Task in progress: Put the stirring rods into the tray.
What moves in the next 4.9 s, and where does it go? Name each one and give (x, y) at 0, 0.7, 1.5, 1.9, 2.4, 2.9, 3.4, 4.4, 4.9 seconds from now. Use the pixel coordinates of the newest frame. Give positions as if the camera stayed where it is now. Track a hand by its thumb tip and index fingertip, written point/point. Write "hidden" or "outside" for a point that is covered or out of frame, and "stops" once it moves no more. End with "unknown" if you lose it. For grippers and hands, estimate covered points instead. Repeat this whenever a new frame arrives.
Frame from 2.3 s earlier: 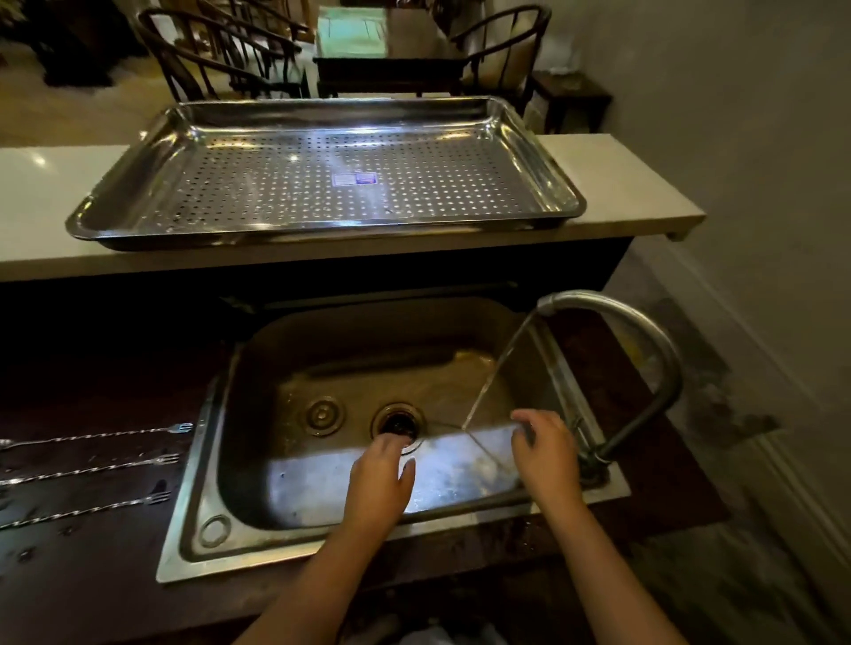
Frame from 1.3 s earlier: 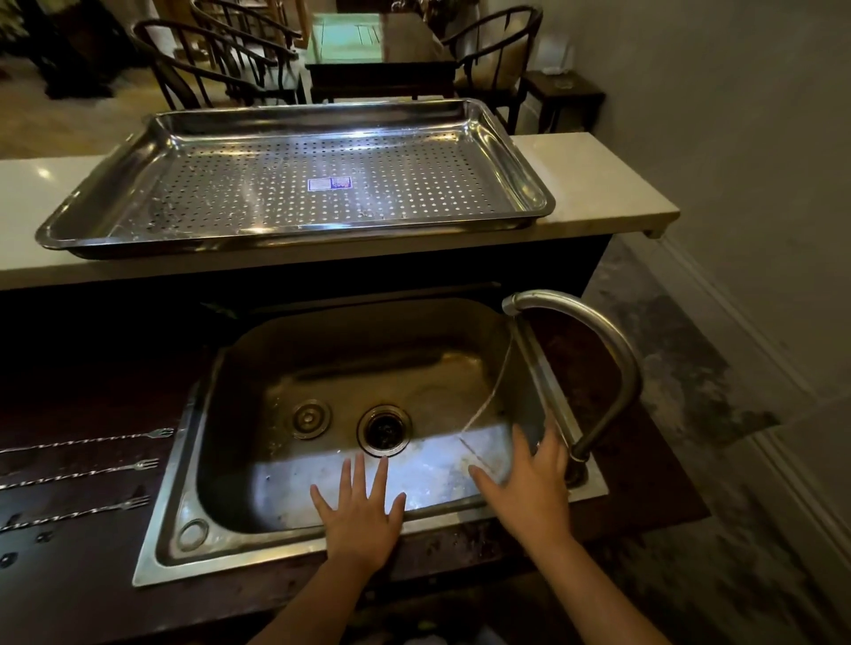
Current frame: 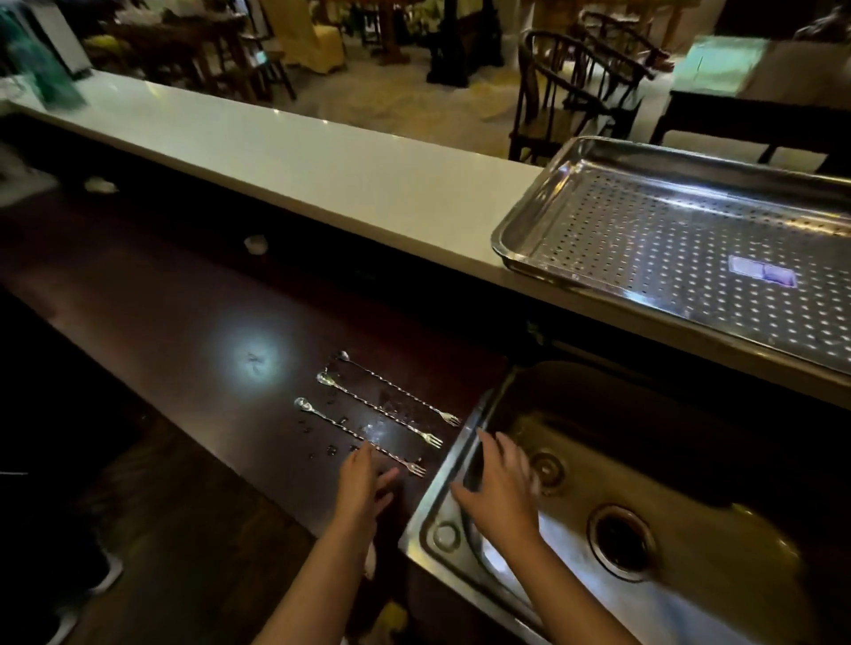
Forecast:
twisted metal stirring rod: (399, 388) (399, 388) (380, 410) (383, 412) (386, 420) (392, 388) (459, 236) (696, 149) (744, 129)
twisted metal stirring rod: (379, 410) (379, 410) (377, 411) (381, 413) (383, 421) (391, 389) (459, 237) (686, 157) (657, 173)
twisted metal stirring rod: (359, 436) (359, 436) (376, 414) (380, 415) (383, 424) (392, 392) (457, 237) (689, 153) (656, 171)
left hand: (371, 443)/(382, 445) (341, 401)/(366, 421) (336, 401)/(377, 415) (335, 409)/(378, 420) (348, 409)/(379, 419) (385, 366)/(391, 364) (455, 230)/(467, 227) (714, 150)/(724, 155) (687, 153)/(697, 168)
right hand: (450, 475)/(479, 424) (383, 437)/(423, 388) (407, 428)/(404, 420) (407, 436)/(409, 423) (393, 451)/(391, 435) (381, 411)/(385, 401) (441, 297)/(446, 288) (743, 105)/(755, 88) (736, 129)/(741, 117)

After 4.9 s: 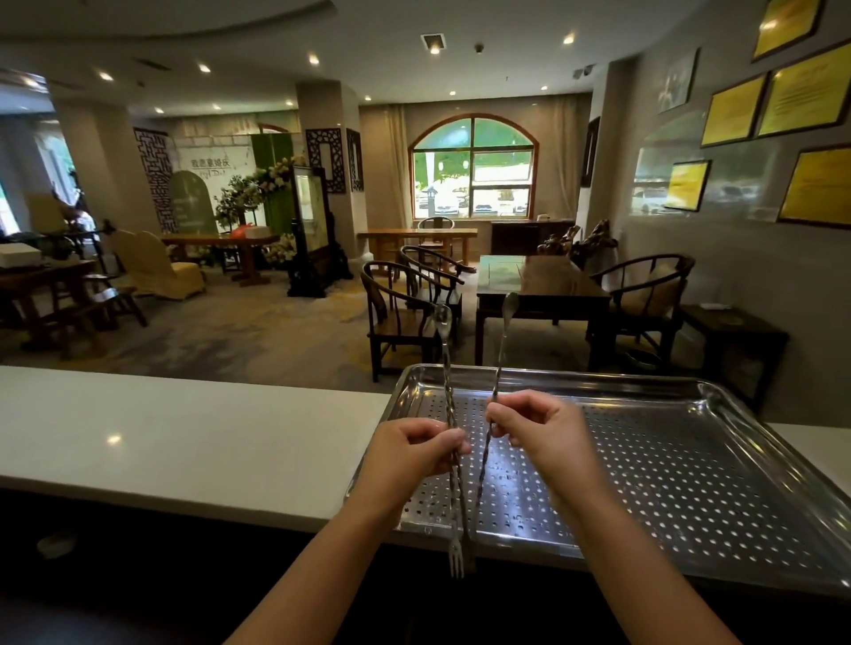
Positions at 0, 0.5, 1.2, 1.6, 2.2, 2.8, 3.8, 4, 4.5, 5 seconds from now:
twisted metal stirring rod: (493, 406) (508, 426) (498, 461) stops
twisted metal stirring rod: (453, 436) (446, 437) (456, 408) (456, 412) (457, 419) (505, 419) (549, 471) (555, 472) (561, 468) hidden
twisted metal stirring rod: (451, 439) (444, 440) (455, 410) (455, 414) (456, 420) (502, 422) (483, 409) (479, 410) (487, 417) (558, 404)
left hand: (465, 427)/(474, 441) (454, 427)/(462, 440) (464, 405)/(469, 414) (465, 408)/(470, 416) (466, 412)/(469, 421) (503, 415)/(514, 414) (484, 409)/(493, 406) (481, 409)/(491, 406) (488, 412)/(497, 410) (556, 394)/(565, 390)
right hand: (488, 408)/(486, 403) (502, 399)/(506, 400) (502, 441)/(499, 443) (508, 439)/(504, 439) (489, 390)/(488, 394) (496, 394)/(501, 394) (556, 448)/(553, 451) (566, 449)/(560, 451) (571, 444)/(566, 446) (569, 428)/(568, 427)

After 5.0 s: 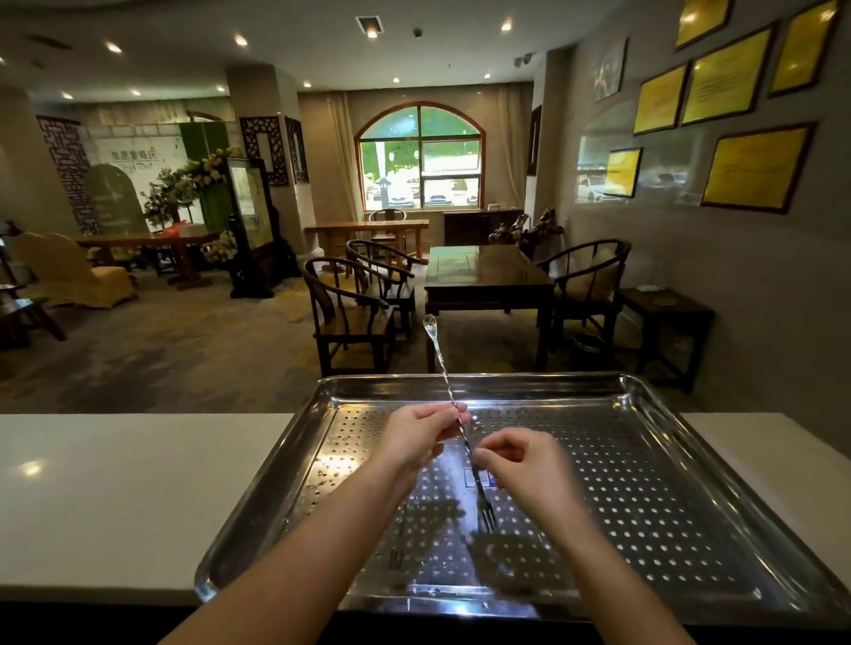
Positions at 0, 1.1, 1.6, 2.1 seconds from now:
twisted metal stirring rod: (460, 424) (542, 492) (552, 492) (554, 490)
left hand: (460, 411)/(469, 407) (537, 468)/(535, 469) (549, 470)/(547, 469) (549, 474)/(542, 472)
right hand: (471, 453)/(468, 452) (555, 498)/(555, 507) (564, 497)/(564, 504) (570, 498)/(570, 503)

